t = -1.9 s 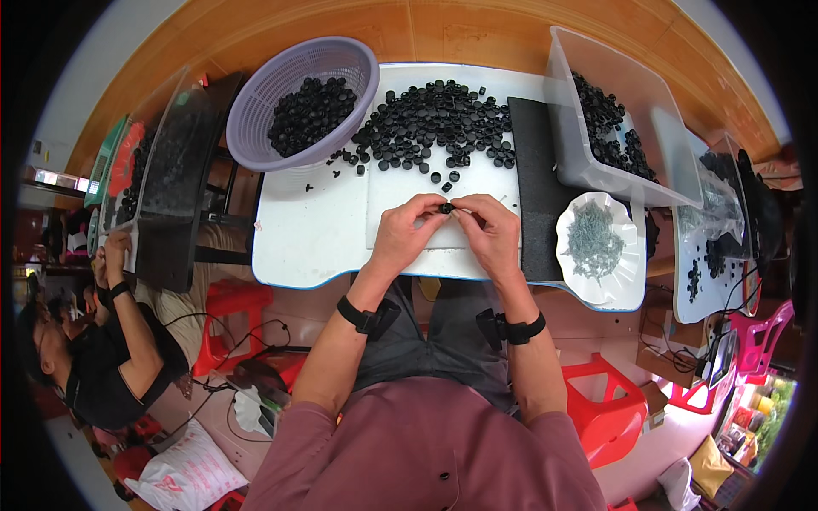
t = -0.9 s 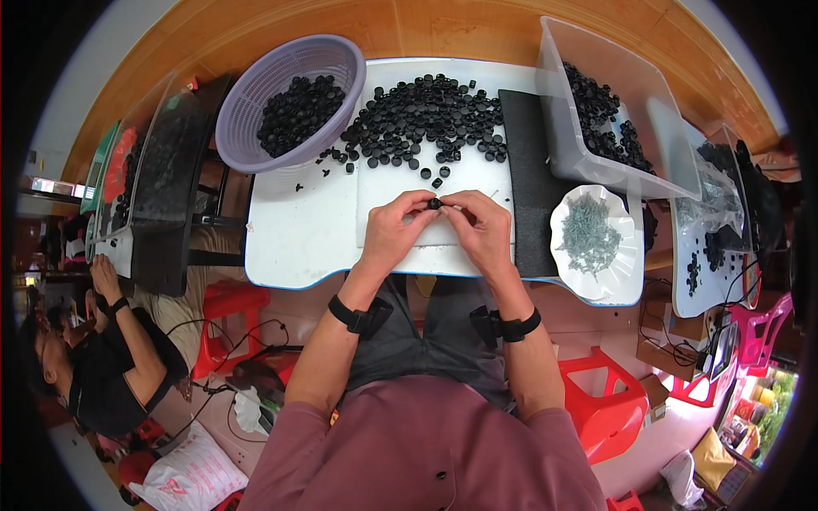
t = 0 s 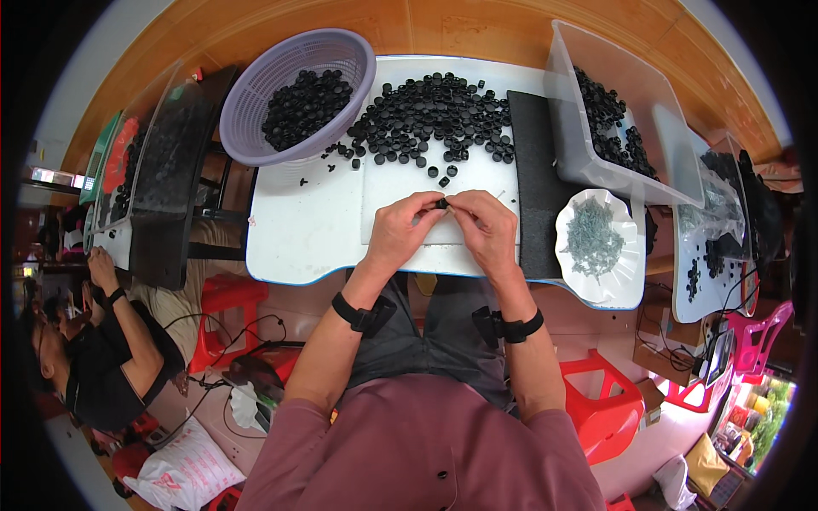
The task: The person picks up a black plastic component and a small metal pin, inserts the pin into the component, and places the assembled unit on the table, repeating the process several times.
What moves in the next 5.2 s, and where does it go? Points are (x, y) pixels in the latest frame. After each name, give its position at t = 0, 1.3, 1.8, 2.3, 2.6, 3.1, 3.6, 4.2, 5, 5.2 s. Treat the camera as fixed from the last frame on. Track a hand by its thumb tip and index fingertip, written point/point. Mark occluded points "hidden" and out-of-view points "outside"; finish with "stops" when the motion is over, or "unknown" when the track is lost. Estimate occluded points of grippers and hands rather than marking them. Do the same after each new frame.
black plastic wheel: (441, 203) (434, 197) (426, 190) (433, 196) (435, 200) hidden hidden hidden hidden hidden
left hand: (441, 213)/(440, 194) (435, 204)/(435, 190) (430, 198)/(430, 184) (434, 204)/(435, 190) (438, 208)/(435, 194) (320, 107)/(308, 84) (443, 192)/(449, 175) (432, 186)/(429, 172) (445, 158)/(439, 150) (441, 184)/(438, 175)
right hand: (456, 208)/(453, 198) (458, 217)/(441, 194) (454, 217)/(442, 190) (450, 203)/(450, 197) (452, 206)/(453, 200) (475, 195)/(475, 187) (499, 193)/(501, 184) (471, 198)/(475, 193) (467, 199)/(471, 195) (472, 195)/(475, 192)

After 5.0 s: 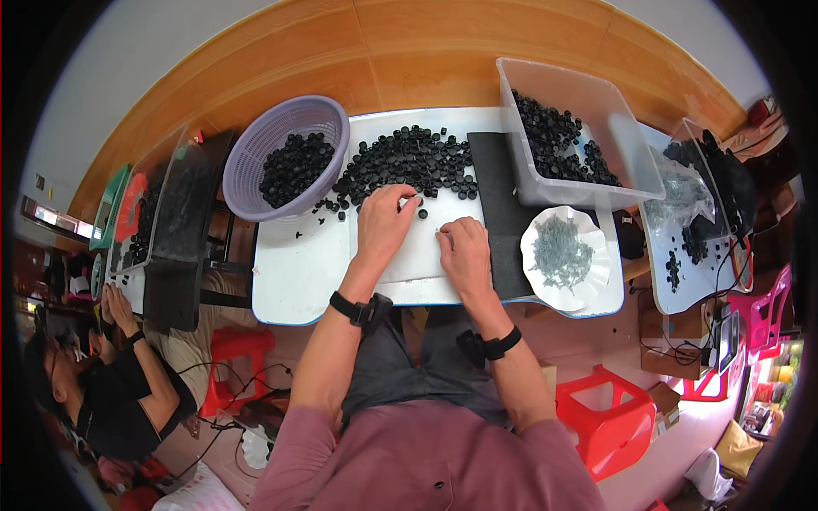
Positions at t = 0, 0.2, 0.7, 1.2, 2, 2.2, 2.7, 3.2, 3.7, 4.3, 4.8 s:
small metal pin: hidden hidden hidden (469, 212) (419, 227) (418, 227) stops
left hand: (418, 202)/(413, 195) (417, 225)/(414, 218) (421, 241)/(419, 229) (412, 232)/(414, 222) (408, 231)/(411, 222) stops
right hand: (442, 236)/(445, 232) (446, 231)/(448, 229) (458, 226)/(455, 217) (469, 215)/(469, 204) (423, 231)/(424, 225) (422, 233)/(423, 227) stops

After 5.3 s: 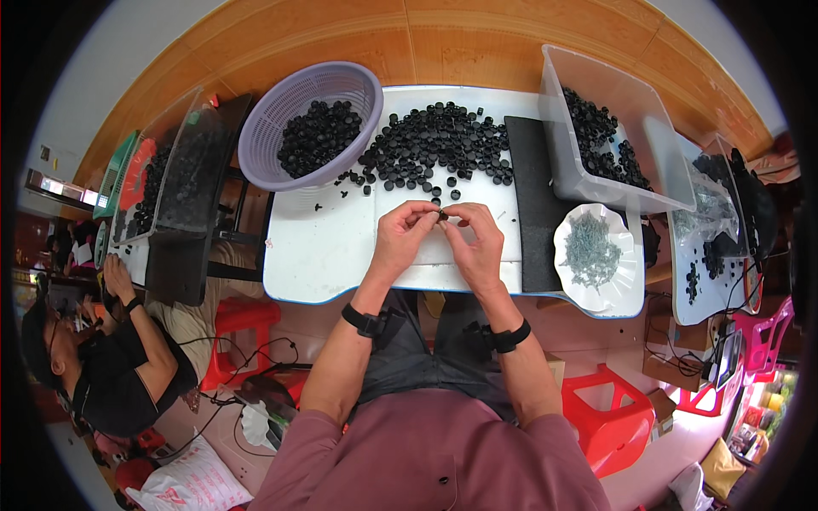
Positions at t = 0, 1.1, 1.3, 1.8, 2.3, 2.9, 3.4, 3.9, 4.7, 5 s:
black plastic wheel: (436, 201) (436, 201) (436, 201) (436, 201) (436, 205) (451, 223) (455, 225) stops
small black plastic connector: (442, 216) (442, 214) (441, 221) (451, 227) (469, 222) (459, 223) hidden hidden hidden hidden
small metal pin: (446, 217) hidden hidden hidden (463, 222) hidden hidden hidden hidden hidden
left hand: (434, 216)/(437, 208) (434, 218)/(440, 218) (435, 221)/(440, 223) (444, 227)/(446, 224) (439, 211)/(427, 197) (453, 230)/(448, 214) (454, 232)/(452, 214) stops
right hand: (446, 223)/(448, 211) (449, 219)/(448, 208) (449, 220)/(448, 212) (458, 235)/(456, 222) (469, 230)/(473, 218) (465, 228)/(465, 217) stops

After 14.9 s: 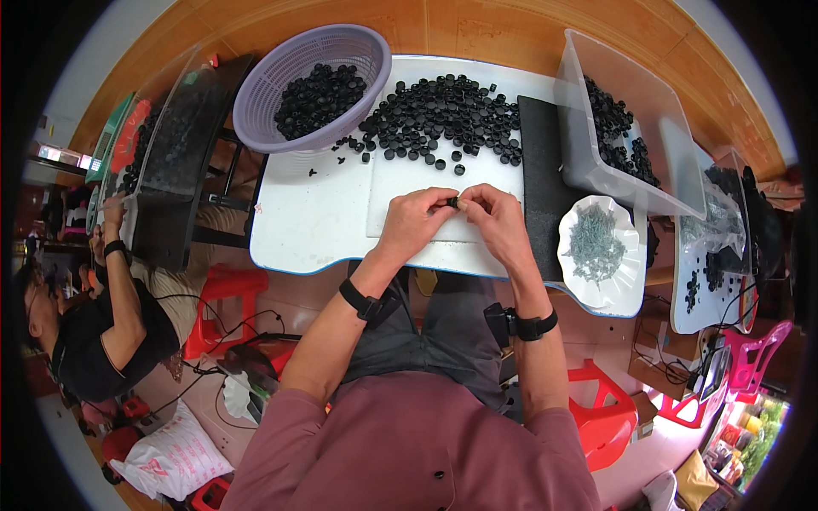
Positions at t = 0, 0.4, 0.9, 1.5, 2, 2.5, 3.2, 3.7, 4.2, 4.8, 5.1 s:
black plastic wheel: (456, 156) (456, 156) (456, 156) (456, 156) (456, 156) (456, 156) (456, 156) (451, 159) (445, 163) (458, 190) (457, 193)
left hand: (452, 210)/(453, 193) (453, 211)/(453, 194) (451, 205)/(451, 195) (451, 203)/(451, 190) (372, 125)/(373, 97) (450, 197)/(446, 157) (430, 182)/(432, 155) (444, 156)/(448, 145) (442, 170)/(439, 158) (455, 194)/(453, 184) (453, 198)/(455, 187)
right hand: (462, 205)/(460, 203) (461, 205)/(458, 201) (470, 201)/(468, 197) (482, 198)/(480, 196) (497, 188)/(496, 185) (495, 190)/(494, 186) (488, 190)/(488, 187) (486, 191)/(486, 188) (477, 193)/(479, 186) (465, 203)/(468, 190) (469, 201)/(471, 195)

